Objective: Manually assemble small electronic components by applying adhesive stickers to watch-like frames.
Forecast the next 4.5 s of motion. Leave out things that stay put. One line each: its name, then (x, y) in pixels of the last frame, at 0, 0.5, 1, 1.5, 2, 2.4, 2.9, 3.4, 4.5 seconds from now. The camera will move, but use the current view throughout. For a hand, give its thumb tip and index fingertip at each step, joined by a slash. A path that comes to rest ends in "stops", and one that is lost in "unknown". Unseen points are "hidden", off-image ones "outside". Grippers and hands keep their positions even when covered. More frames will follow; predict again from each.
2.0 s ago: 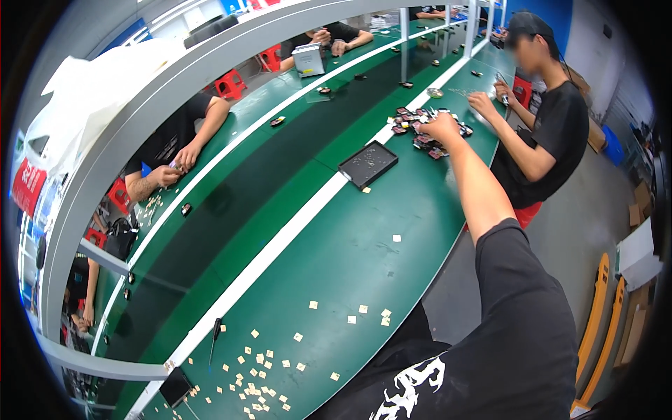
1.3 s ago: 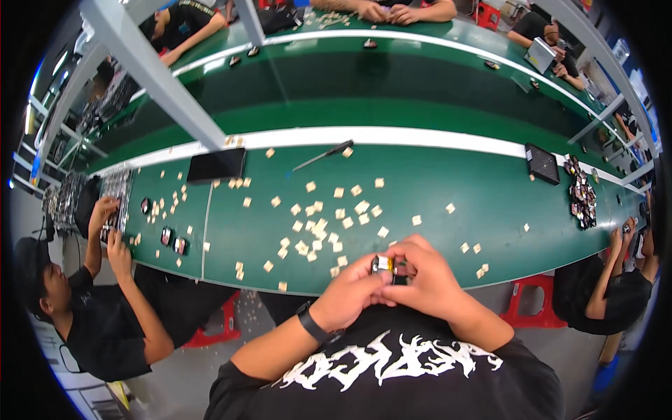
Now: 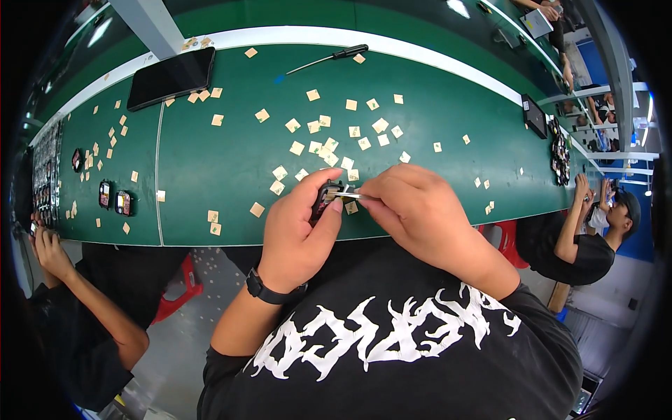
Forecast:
black smartwatch frame: (327, 202) (328, 203) (332, 193) (333, 195) (341, 204) (326, 207) (322, 215) (330, 224) hidden
metal tweezers: (352, 194) (363, 200) (385, 178) (372, 200) (382, 178) (368, 186) (359, 237) (370, 263) hidden
small tan sticker backing: (332, 194) (333, 197) (372, 166) (347, 198) (370, 163) (354, 176) (345, 243) (353, 271) hidden
left hand: (334, 204)/(337, 177) (330, 209)/(339, 178) (328, 202)/(337, 171) (332, 209)/(341, 179) (338, 220)/(345, 184) (324, 214)/(333, 179) (326, 229)/(326, 180) (331, 241)/(339, 183) (163, 186)/(159, 169)
right hand: (371, 204)/(369, 192) (367, 210)/(368, 195) (355, 196)/(357, 192) (352, 203)/(348, 194) (346, 201)/(356, 189) (341, 204)/(344, 200) (373, 223)/(342, 198) (379, 238)/(347, 215) (553, 164)/(558, 164)

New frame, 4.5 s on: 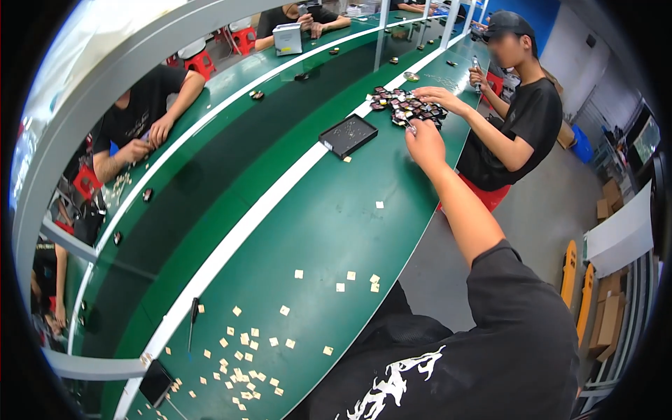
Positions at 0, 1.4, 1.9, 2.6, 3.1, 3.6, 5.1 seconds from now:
black smartwatch frame: hidden (407, 116) (279, 352) (270, 373) (288, 374) (285, 378) (281, 375)
metal tweezers: hidden hidden (309, 368) (302, 349) (290, 369) (290, 372) (286, 356)
left hand: outside outside (277, 364)/(272, 339) (278, 375)/(260, 358) (294, 372)/(281, 365) (293, 378)/(281, 365) (288, 380)/(279, 358)
right hand: (408, 131)/(413, 123) (404, 118)/(410, 122) (302, 361)/(291, 355) (295, 361)/(319, 349) (301, 367)/(292, 363) (304, 367)/(292, 367) (289, 373)/(286, 369)

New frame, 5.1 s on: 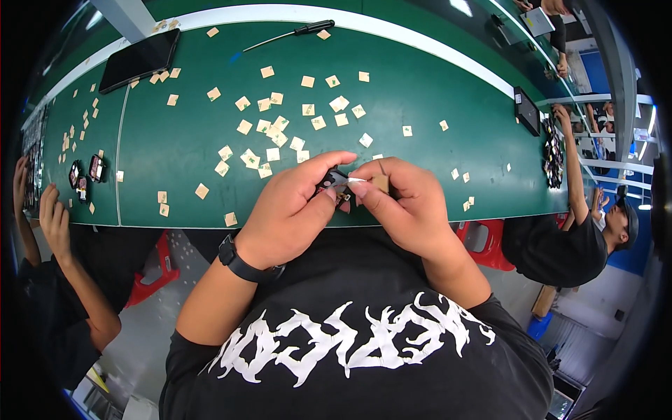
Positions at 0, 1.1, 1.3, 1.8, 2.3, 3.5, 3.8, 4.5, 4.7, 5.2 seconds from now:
black smartwatch frame: (335, 183) (334, 187) (339, 184) (342, 166) (340, 160) (303, 225) (200, 218) (66, 166) (71, 173) (67, 174)
black smartwatch frame: hidden hidden hidden hidden hidden (527, 152) (483, 148) (392, 156) (387, 160) (382, 176)
metal tweezers: (383, 171) (366, 165) (375, 164) (435, 153) hidden hidden (489, 177) (411, 188) (406, 195) (395, 216)
small tan sticker backing: (379, 184) (352, 148) (363, 145) (430, 143) hidden hidden hidden hidden hidden hidden
left hand: (332, 195)/(353, 164) (336, 196)/(340, 147) (335, 193)/(336, 157) (320, 175)/(317, 147) (296, 162)/(295, 148) (301, 245)/(296, 186) (217, 206)/(232, 184) (69, 156)/(72, 168) (72, 159)/(72, 179) (93, 136)/(93, 124)
right hand: (357, 191)/(356, 182) (340, 179)/(340, 177) (347, 175)/(343, 177) (423, 157)/(415, 165) (511, 166)/(505, 169) (526, 158)/(530, 155) (482, 168)/(488, 160) (402, 178)/(407, 168) (398, 181)/(404, 174) (392, 198)/(400, 188)

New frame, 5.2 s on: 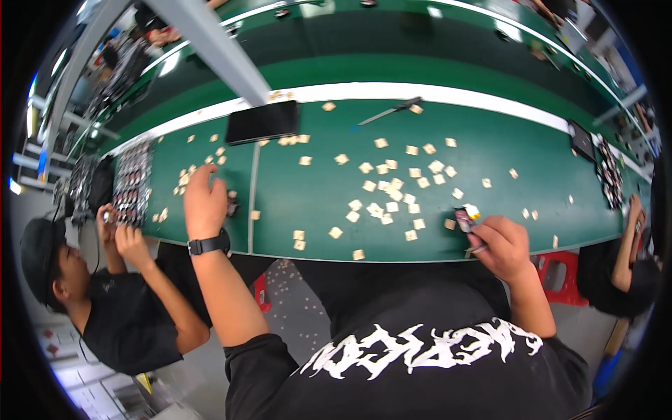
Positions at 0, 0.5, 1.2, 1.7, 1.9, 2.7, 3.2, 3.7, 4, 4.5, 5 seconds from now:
black smartwatch frame: (465, 219) (417, 241) (404, 227) (403, 220) (402, 221) (404, 226) (402, 226) (400, 224) (400, 225) (405, 232) (415, 265)
metal tweezers: (477, 250) (431, 275) (442, 241) (421, 226) (419, 227) (437, 225) (432, 230) (430, 230) (438, 207) (435, 214) (452, 248)
small tan sticker backing: hidden hidden (407, 228) (406, 221) (405, 223) (415, 218) (418, 224) (415, 220) (431, 192) (428, 198) (448, 235)
left hand: (214, 183)/(212, 172) (410, 231)/(415, 208) (400, 230)/(399, 216) (401, 229)/(397, 214) (397, 228)/(397, 213) (402, 229)/(401, 214) (402, 231)/(403, 221) (399, 229)/(401, 221) (394, 230)/(399, 220) (403, 242)/(408, 227) (405, 281)/(419, 245)
right hand: (474, 236)/(479, 227) (443, 258)/(439, 247) (431, 244)/(458, 251) (431, 235)/(437, 232) (428, 236)/(436, 235) (425, 231)/(427, 223) (419, 234)/(425, 228) (409, 232)/(413, 236) (411, 224)/(418, 220) (413, 231)/(420, 230) (428, 276)/(437, 267)

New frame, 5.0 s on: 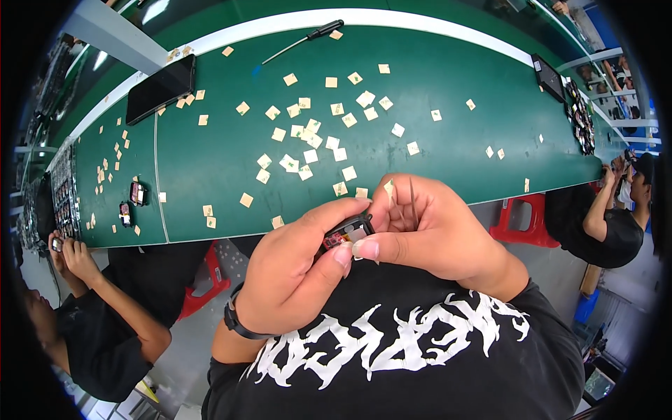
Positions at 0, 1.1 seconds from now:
black smartwatch frame: (348, 233) (321, 206)
metal tweezers: (397, 206) (416, 197)
small tan sticker backing: (390, 189) (405, 183)
left hand: (338, 254)/(352, 204) (313, 214)/(316, 186)
right hand: (365, 249)/(379, 234) (400, 224)/(395, 228)

